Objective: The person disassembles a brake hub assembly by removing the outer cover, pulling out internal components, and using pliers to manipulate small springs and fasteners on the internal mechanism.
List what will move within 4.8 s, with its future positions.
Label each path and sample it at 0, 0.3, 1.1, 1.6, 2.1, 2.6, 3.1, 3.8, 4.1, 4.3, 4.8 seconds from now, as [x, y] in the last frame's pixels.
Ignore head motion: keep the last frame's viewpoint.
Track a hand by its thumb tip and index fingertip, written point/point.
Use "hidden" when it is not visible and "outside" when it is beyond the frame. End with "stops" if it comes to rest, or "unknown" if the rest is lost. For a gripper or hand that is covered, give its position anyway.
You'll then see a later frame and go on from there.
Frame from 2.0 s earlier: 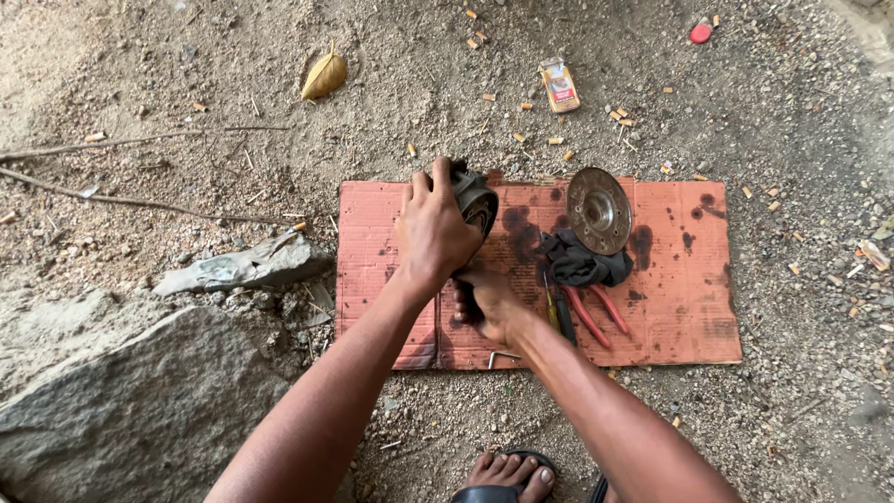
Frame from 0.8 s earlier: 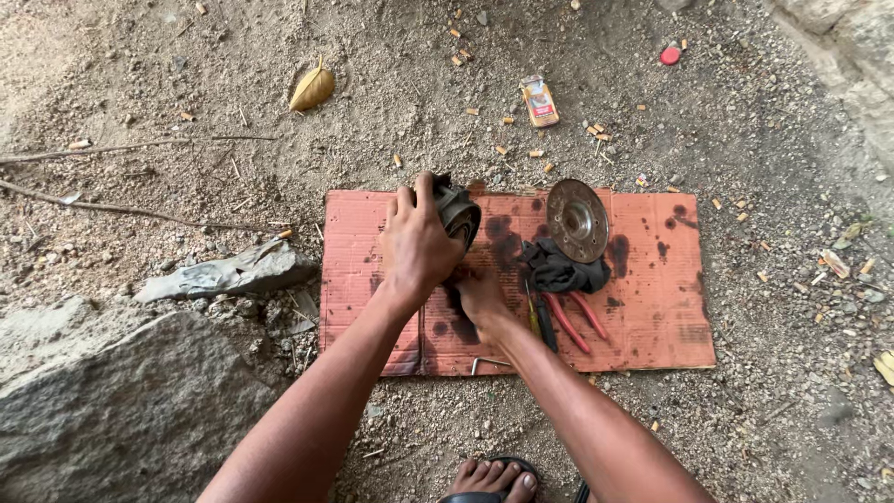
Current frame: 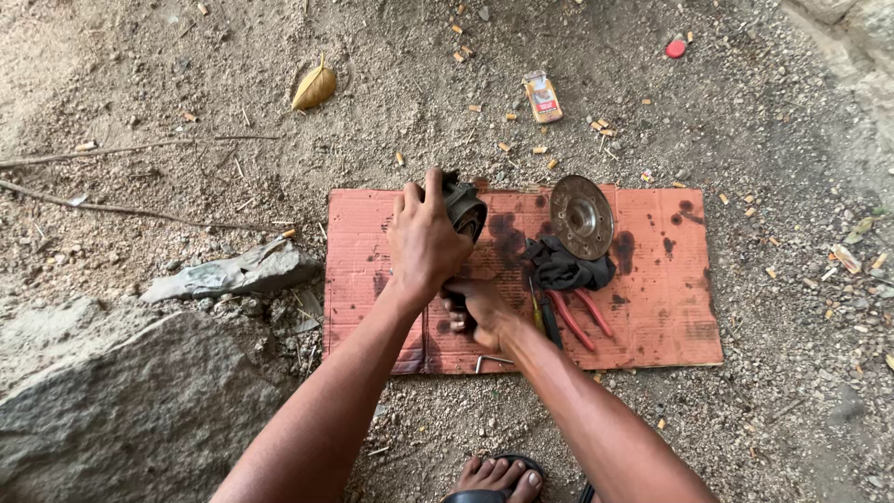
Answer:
small reddish sandpaper piece: [460, 307] [459, 309] [462, 273] [462, 271] [473, 259] [476, 254] [476, 252] [473, 255] [483, 240] [484, 215] [488, 232]
left hand: [458, 229]/[434, 168] [454, 232]/[433, 168] [452, 217]/[424, 173] [451, 218]/[425, 164] [452, 217]/[421, 165] [455, 218]/[423, 167] [449, 213]/[422, 170] [449, 220]/[420, 172] [448, 220]/[412, 165] [447, 216]/[416, 170] [450, 214]/[418, 173]
right hand: [441, 284]/[443, 293] [440, 283]/[447, 290] [454, 278]/[449, 285] [457, 268]/[447, 271] [471, 261]/[457, 264] [476, 258]/[459, 255] [477, 257]/[472, 264] [467, 251]/[463, 262] [486, 248]/[498, 272] [491, 227]/[508, 248] [473, 209]/[497, 232]

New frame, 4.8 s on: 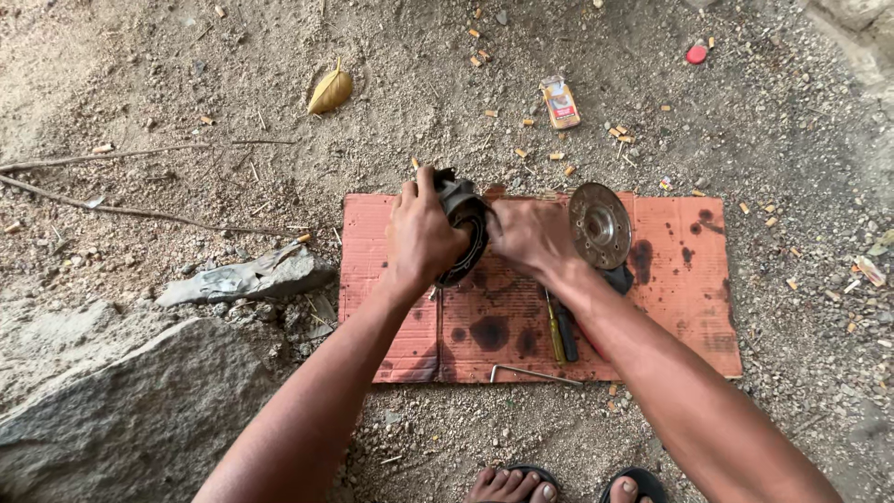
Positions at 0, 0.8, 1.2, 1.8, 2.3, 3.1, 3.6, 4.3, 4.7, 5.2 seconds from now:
dark round metal hub housing: [461, 226] [431, 250] [437, 260] [426, 241] [424, 253] [434, 262] stops
black rag: [613, 278] [613, 278] [584, 286] [589, 287] [596, 287] [504, 248] [449, 231] [457, 236] [475, 296] [463, 311]
small reddish sandpaper piece: [501, 239] [508, 270] [523, 316] stops
left hand: [462, 218]/[431, 177] [428, 234]/[360, 211] [430, 244]/[368, 238] [431, 231]/[390, 179] [428, 271]/[441, 240] [423, 233]/[385, 237] [429, 234]/[384, 237] [433, 231]/[373, 232] [430, 230]/[371, 236] [426, 229]/[378, 235]
right hand: [485, 213]/[509, 237] [502, 275]/[518, 296] [559, 286]/[572, 266] [557, 296]/[559, 290] [554, 292]/[558, 283] [484, 226]/[484, 200] [443, 223]/[441, 219] [464, 239]/[468, 227] [476, 257]/[478, 250] [468, 290]/[474, 284]

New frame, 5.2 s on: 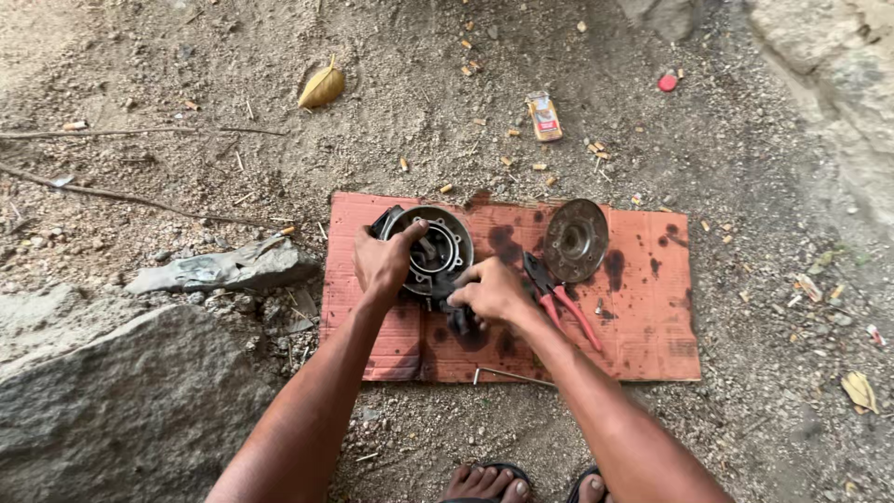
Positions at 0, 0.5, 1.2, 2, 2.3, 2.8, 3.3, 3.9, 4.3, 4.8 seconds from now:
dark round metal hub housing: [429, 251] [426, 254] [428, 254] [429, 257] [412, 264] stops
round metal cover plate: [576, 240] [576, 240] [576, 240] [573, 215] [521, 218] [412, 243] [418, 246] stops
black rag: [458, 303] [457, 303] [577, 323] stops
left hand: [421, 226]/[372, 230] [420, 230]/[367, 235] [418, 228]/[361, 237] [406, 214]/[358, 231] [357, 203]/[333, 241] [372, 228]/[377, 227] [376, 236]/[376, 229] [381, 242]/[373, 236] [375, 249]/[371, 246] [377, 254]/[371, 236]
right hand: [458, 288]/[464, 282] [467, 303]/[470, 295] [580, 308]/[587, 294] [600, 208]/[596, 227] [566, 206]/[552, 214] [450, 236]/[444, 246] [447, 252]/[459, 240] [430, 255]/[444, 239] [436, 245]/[433, 237] [434, 249]/[432, 239]

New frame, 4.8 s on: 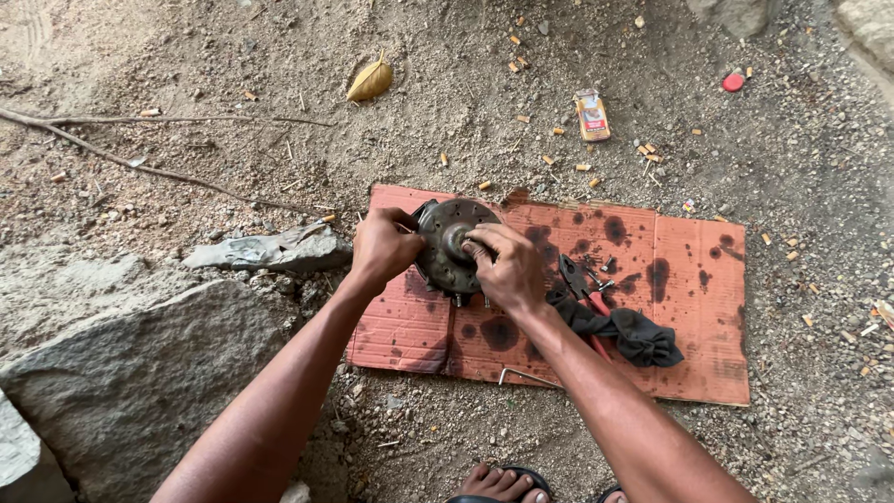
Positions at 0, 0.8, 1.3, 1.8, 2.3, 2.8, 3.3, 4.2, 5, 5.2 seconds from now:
left hand: [419, 246]/[415, 228] [424, 217]/[425, 203] [412, 234]/[414, 224] [414, 234]/[418, 219] [418, 222]/[421, 213] [429, 217]/[425, 215] [428, 220]/[427, 215] stops
right hand: [476, 245]/[475, 234] [488, 226]/[489, 219] [478, 242]/[479, 230] [470, 241]/[474, 232] stops

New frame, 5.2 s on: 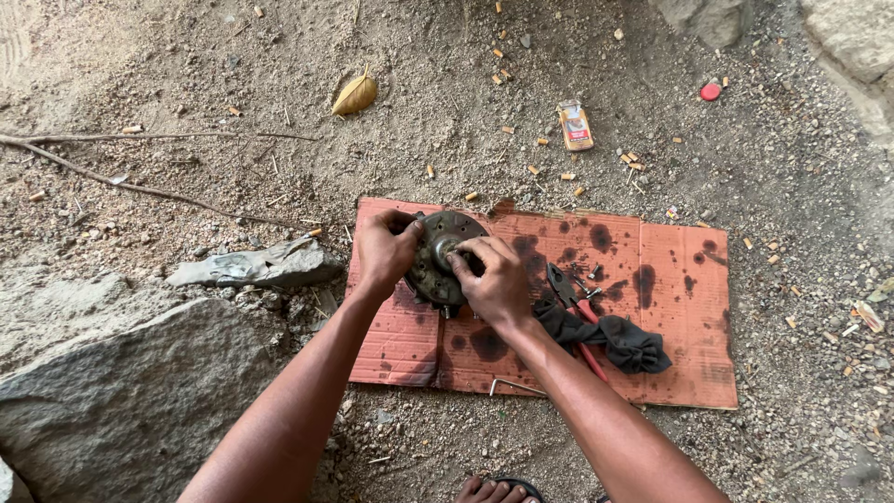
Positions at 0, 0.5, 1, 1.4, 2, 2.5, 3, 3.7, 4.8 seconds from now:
small metal bolt: hidden hidden hidden [585, 280] [528, 261] [482, 246] [471, 245] [472, 246] hidden
left hand: [417, 228]/[417, 223] [421, 230]/[419, 227] [440, 222]/[408, 212] [385, 271]/[371, 266] [458, 278]/[431, 210] [457, 289]/[435, 209] [454, 292]/[431, 207] [455, 296]/[431, 212] [458, 302]/[432, 213]
right hand: [456, 257]/[464, 247] [459, 264]/[468, 248] [594, 274]/[597, 268] [587, 294]/[585, 277] [533, 263]/[531, 257] [487, 242]/[484, 243] [483, 240]/[492, 251] [475, 253]/[490, 250] [475, 248]/[491, 250]

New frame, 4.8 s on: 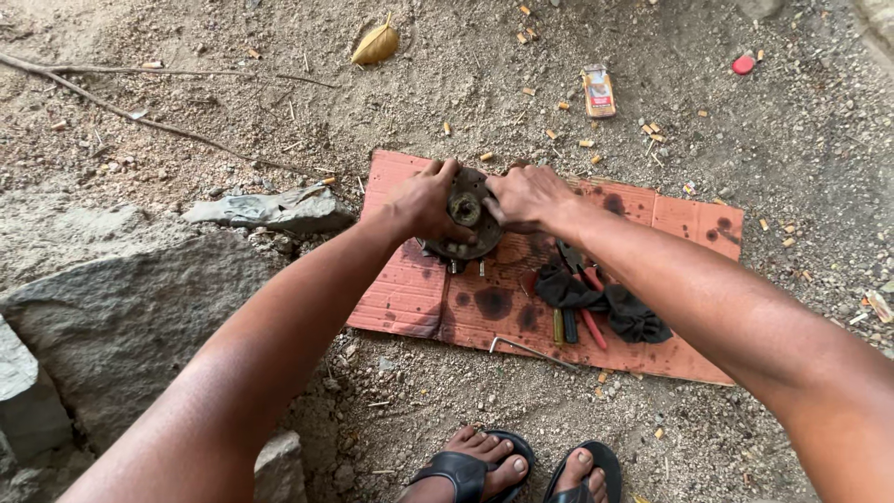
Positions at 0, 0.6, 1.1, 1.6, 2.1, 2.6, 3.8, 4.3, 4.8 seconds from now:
small metal bolt: hidden hidden hidden [597, 239] [536, 214] [484, 225] [479, 220] [478, 223] [479, 231]
right hand: [492, 200]/[508, 204] [495, 189]/[506, 190] [498, 189]/[521, 213] [607, 250]/[606, 233] [546, 214]/[546, 212] [498, 222]/[496, 223] [482, 215]/[506, 229] [480, 224]/[512, 233] [487, 228]/[516, 223]

